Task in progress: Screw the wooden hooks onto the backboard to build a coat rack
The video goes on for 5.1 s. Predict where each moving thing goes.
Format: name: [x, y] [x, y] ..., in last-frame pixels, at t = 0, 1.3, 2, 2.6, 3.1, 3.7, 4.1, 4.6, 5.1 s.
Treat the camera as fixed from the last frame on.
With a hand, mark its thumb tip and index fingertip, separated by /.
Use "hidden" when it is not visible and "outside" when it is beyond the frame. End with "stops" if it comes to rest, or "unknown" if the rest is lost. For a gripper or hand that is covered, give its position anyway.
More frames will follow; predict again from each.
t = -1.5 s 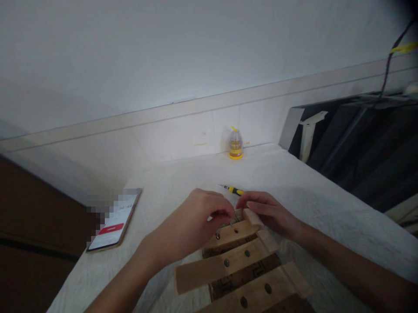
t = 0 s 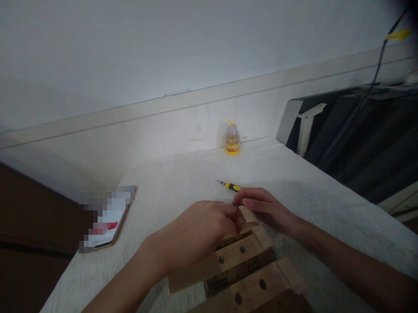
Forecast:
yellow and black screwdriver: [233, 187] [233, 187] [240, 183] [251, 167] [225, 196] [230, 202] [228, 207] stops
left hand: [237, 241]/[235, 254] [232, 238]/[226, 253] [185, 193]/[183, 197] [192, 206]/[190, 206] [190, 211]/[190, 206] [202, 255]/[212, 220] [203, 258]/[210, 223] stops
right hand: [239, 201]/[236, 206] [243, 211]/[242, 213] [244, 191]/[239, 182] [246, 161]/[250, 154] [217, 186]/[220, 175] [225, 190]/[228, 179] [222, 202]/[222, 191] [222, 203]/[217, 191] [226, 202]/[219, 187]

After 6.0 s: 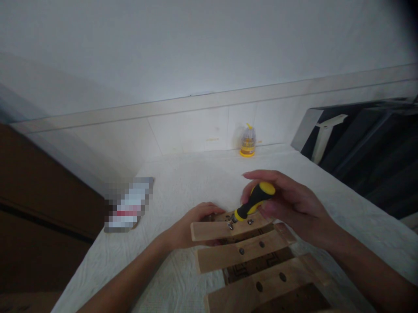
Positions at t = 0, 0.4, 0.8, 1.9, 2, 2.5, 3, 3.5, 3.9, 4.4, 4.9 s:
yellow and black screwdriver: [252, 203] [258, 213] [258, 205] [252, 204] [256, 205] [251, 204] [252, 200] [257, 203] [249, 198] [252, 203] [259, 201]
left hand: [221, 249]/[228, 214] [220, 249]/[227, 214] [221, 245]/[226, 214] [229, 248]/[233, 228] stops
right hand: [256, 203]/[244, 180] [252, 223]/[251, 212] [252, 208]/[251, 200] [240, 212]/[244, 205] [239, 213]/[248, 209] [246, 212]/[236, 186] [251, 210]/[246, 177] [243, 208]/[249, 203] [250, 203]/[243, 182] [242, 210]/[244, 188] [246, 202]/[246, 185]

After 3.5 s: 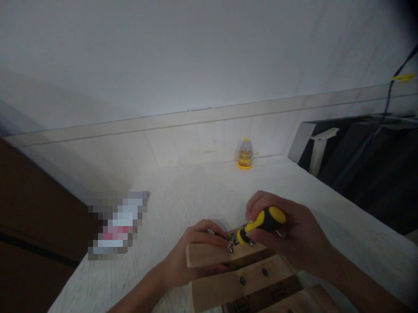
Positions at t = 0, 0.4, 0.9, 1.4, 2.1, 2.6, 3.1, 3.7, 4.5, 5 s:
yellow and black screwdriver: [257, 226] [249, 220] [252, 225] [259, 223] [249, 222] [247, 218] [245, 220] [250, 225] [245, 224] [251, 225]
right hand: [242, 231]/[249, 225] [249, 225]/[241, 202] [241, 234]/[243, 209] [245, 224]/[245, 204] [239, 231]/[239, 218] [253, 219]/[246, 197] [246, 229]/[240, 197] [242, 237]/[240, 198] [246, 228]/[242, 205] [241, 229]/[240, 210]

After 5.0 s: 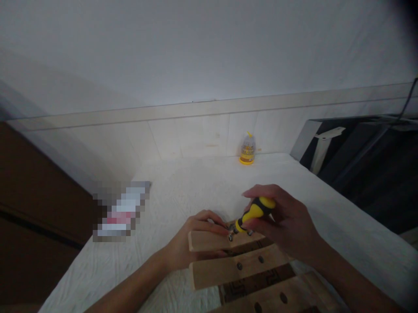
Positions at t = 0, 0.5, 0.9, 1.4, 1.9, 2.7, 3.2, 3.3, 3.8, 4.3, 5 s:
left hand: [227, 263]/[231, 238] [228, 263]/[231, 237] [226, 262]/[223, 241] stops
right hand: [241, 218]/[241, 201] [240, 224]/[235, 198] [244, 224]/[240, 198] [248, 225]/[234, 207] [240, 218]/[245, 204] [244, 227]/[246, 196] [235, 231]/[255, 226] [236, 228]/[245, 212] [246, 217]/[244, 197] [240, 230]/[241, 213] [232, 232]/[230, 200]

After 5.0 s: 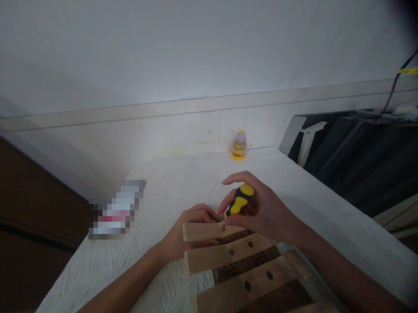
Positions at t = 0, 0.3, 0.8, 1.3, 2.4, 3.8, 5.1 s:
left hand: [218, 246]/[216, 233] [219, 247]/[216, 232] [220, 247]/[218, 233] [219, 247]/[216, 234] [219, 249]/[215, 234] [213, 217]/[219, 189] [240, 226]/[234, 178]
right hand: [223, 220]/[221, 192] [225, 221]/[229, 210] [232, 217]/[224, 192] [224, 222]/[230, 204] [225, 219]/[226, 202] [228, 210]/[225, 199] [240, 204]/[223, 197]

